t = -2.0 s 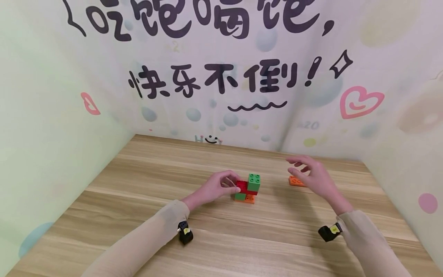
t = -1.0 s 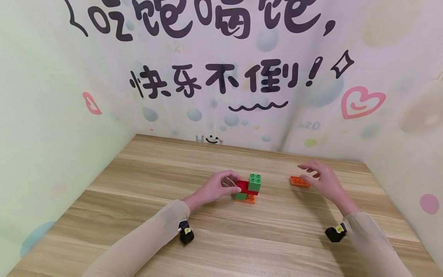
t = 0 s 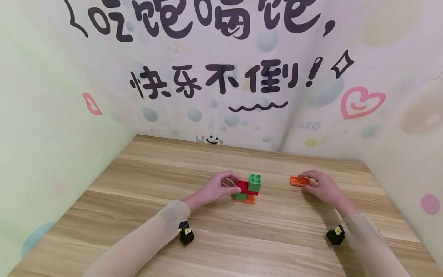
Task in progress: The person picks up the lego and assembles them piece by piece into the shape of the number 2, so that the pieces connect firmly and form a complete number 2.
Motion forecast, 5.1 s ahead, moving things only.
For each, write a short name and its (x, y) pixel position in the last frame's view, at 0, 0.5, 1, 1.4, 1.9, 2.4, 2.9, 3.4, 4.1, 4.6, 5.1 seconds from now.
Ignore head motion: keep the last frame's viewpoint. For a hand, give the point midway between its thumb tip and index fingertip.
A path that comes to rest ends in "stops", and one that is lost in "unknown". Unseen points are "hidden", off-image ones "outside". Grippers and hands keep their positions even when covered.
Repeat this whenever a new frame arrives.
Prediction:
flat orange lego plate: (300, 182) (299, 182) (299, 182) (299, 181) (297, 180) (291, 181) (288, 179) (285, 177) (287, 177) stops
right hand: (300, 181) (300, 183) (300, 182) (302, 179) (298, 176) (288, 176) (284, 176) (282, 177) (283, 178) (285, 177) (285, 174)

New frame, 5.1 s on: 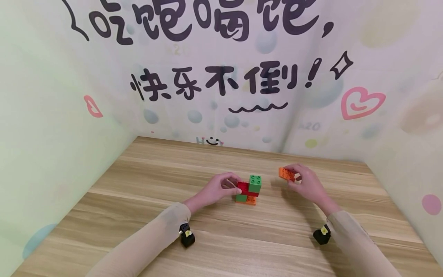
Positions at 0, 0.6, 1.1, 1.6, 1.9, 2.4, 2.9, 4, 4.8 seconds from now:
flat orange lego plate: (287, 175) (285, 172) (282, 172) (277, 169) (272, 168) (265, 168) (260, 169) (252, 174) (250, 177)
right hand: (285, 174) (284, 172) (282, 172) (278, 170) (274, 169) (268, 169) (263, 171) (255, 177) (253, 179)

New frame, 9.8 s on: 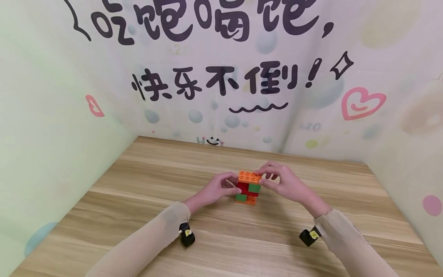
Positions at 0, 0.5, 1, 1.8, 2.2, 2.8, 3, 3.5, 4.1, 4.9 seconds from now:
flat orange lego plate: (250, 177) (250, 177) (250, 177) (250, 173) (250, 169) (250, 166) (250, 165) (250, 169) (249, 174) (249, 177)
left hand: (241, 186) (241, 186) (239, 187) (238, 187) (238, 185) (238, 188) (238, 190) (238, 192) stops

